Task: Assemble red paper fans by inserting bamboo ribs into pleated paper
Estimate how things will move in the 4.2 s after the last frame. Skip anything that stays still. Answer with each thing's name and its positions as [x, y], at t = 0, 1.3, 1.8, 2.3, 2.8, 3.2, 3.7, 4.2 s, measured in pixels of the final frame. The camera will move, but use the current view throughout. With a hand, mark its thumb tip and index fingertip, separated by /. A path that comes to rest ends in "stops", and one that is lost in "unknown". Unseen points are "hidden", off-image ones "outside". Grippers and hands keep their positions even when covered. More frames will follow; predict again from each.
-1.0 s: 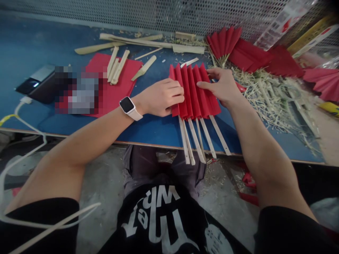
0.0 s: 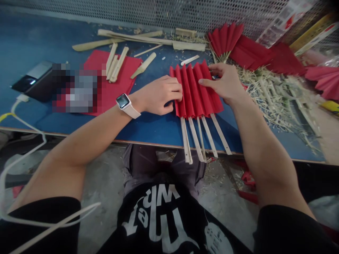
left hand: [171, 103]/[179, 104] [178, 96]/[183, 100] [175, 98]/[180, 103] [178, 101]/[178, 106] [175, 104]/[182, 105] [178, 105]/[187, 108] [180, 106]/[193, 102] [189, 108]/[201, 95]
right hand: [192, 82]/[201, 70] [195, 80]/[204, 69] [195, 81]/[203, 70] [195, 82]/[202, 68] [199, 82]/[203, 69] [195, 83]/[203, 68] [198, 85]/[203, 67] [200, 85]/[203, 78]

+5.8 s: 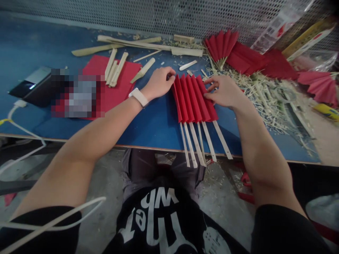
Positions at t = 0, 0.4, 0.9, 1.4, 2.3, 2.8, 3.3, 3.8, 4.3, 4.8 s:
left hand: [175, 78]/[177, 76] [196, 104]/[206, 100] [196, 108]/[203, 108] [196, 110]/[201, 111] [196, 111]/[199, 114] [186, 108]/[200, 107] [190, 103]/[200, 105] [189, 103]/[199, 104] [190, 103]/[198, 105] [176, 82]/[185, 84]
right hand: [202, 100]/[200, 87] [203, 104]/[200, 84] [202, 105]/[201, 83] [205, 112]/[199, 82] [203, 114]/[200, 85] [204, 115]/[200, 89] [205, 117]/[200, 92] [206, 117]/[200, 90] [206, 117]/[199, 90] [204, 115]/[198, 97]

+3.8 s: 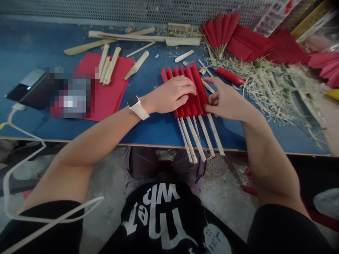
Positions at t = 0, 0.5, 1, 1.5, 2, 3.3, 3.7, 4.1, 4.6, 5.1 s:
left hand: [185, 97]/[196, 98] [186, 97]/[196, 99] [171, 75]/[180, 77] [162, 72]/[173, 75] [165, 73]/[174, 75] [166, 75]/[176, 77] [168, 76]/[177, 77] [167, 76]/[177, 76] [164, 74]/[171, 67] [167, 74]/[171, 66]
right hand: [204, 111]/[197, 82] [204, 111]/[196, 83] [202, 109]/[195, 90] [200, 102]/[199, 92] [201, 99]/[200, 90] [200, 101]/[198, 90] [199, 101]/[199, 90] [199, 102]/[198, 90] [199, 102]/[198, 89] [201, 100]/[201, 89]

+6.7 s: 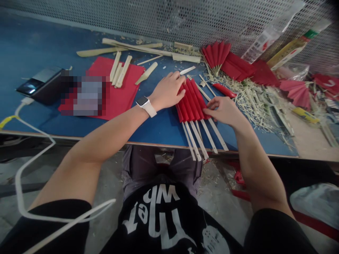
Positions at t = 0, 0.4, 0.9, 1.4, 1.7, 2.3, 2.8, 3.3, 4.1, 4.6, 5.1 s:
pleated red paper sheet: [191, 101] [191, 100] [191, 100] [188, 100] [188, 100] [192, 65] [145, 112] [146, 111] [143, 114] stops
red pleated fan with bamboo ribs: [197, 123] [192, 115] stops
white tape strip: hidden hidden hidden hidden hidden hidden hidden hidden [286, 83] [298, 78] [315, 71]
left hand: [181, 92]/[184, 87] [180, 90]/[183, 86] [181, 89]/[184, 87] [189, 96]/[200, 89] [190, 87]/[196, 91] [186, 51]/[183, 48] [131, 105]/[128, 99] [130, 115]/[132, 103] [137, 102]/[139, 96] [139, 99]/[141, 95] [144, 97]/[147, 93]
right hand: [203, 111]/[207, 109] [203, 111]/[207, 108] [203, 109]/[206, 110] [198, 107]/[199, 106] [197, 103]/[196, 104] [182, 109]/[198, 71] [192, 105]/[198, 81] [266, 103]/[266, 102] [282, 90]/[281, 88] [302, 76]/[309, 80] [282, 64]/[284, 68]

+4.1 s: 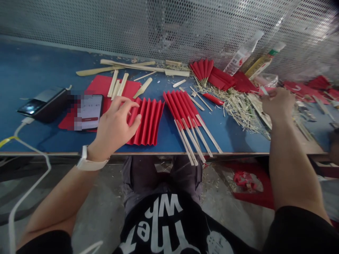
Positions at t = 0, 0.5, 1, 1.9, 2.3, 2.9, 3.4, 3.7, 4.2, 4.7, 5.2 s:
white tape strip: [264, 90] [271, 86] [282, 81] [200, 65] [191, 67] [175, 87] [175, 93] [175, 94] [179, 89] [177, 92] [174, 91]
left hand: [138, 115]/[139, 109] [140, 112]/[141, 108] [144, 110]/[146, 106] [191, 86]/[194, 69] [186, 84]/[185, 91] [173, 93]/[173, 89] [172, 92]/[173, 94] [172, 90]/[170, 91] [162, 83]/[168, 78] [177, 94]/[170, 103] [177, 93]/[174, 101]
right hand: [262, 96]/[261, 94] [275, 85]/[281, 87] [257, 77]/[259, 79] [201, 80]/[196, 87] [194, 82]/[186, 88] [176, 97]/[170, 98] [174, 97]/[169, 100] [176, 98]/[173, 102] [182, 96]/[181, 101] [177, 100]/[176, 88] [173, 93]/[175, 97]

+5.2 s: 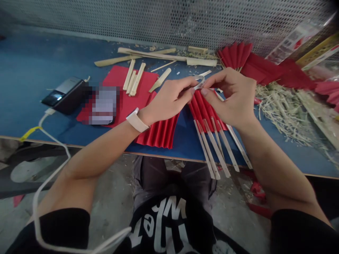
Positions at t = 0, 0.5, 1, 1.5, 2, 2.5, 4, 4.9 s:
pleated red paper sheet: [159, 128] [159, 128] [159, 128] [159, 128] [159, 128] [159, 128] [170, 116] [211, 109]
white tape strip: [200, 84] [197, 86] [197, 85] [192, 81] [204, 91] hidden hidden hidden
translucent adhesive strip: [199, 78] [196, 81] [198, 81] [201, 66] [204, 49] [281, 58] [197, 64] hidden
left hand: [203, 87]/[197, 97] [195, 86]/[195, 99] [194, 84]/[191, 101] [187, 81]/[189, 92] [199, 95]/[197, 97] [170, 90]/[171, 86] [162, 86]/[159, 88] unknown
right hand: [199, 86]/[200, 91] [195, 91]/[196, 96] [201, 88]/[197, 94] [201, 100]/[191, 105] [195, 101]/[198, 60] [253, 98]/[270, 64] [184, 101]/[188, 68] [218, 98]/[224, 73]

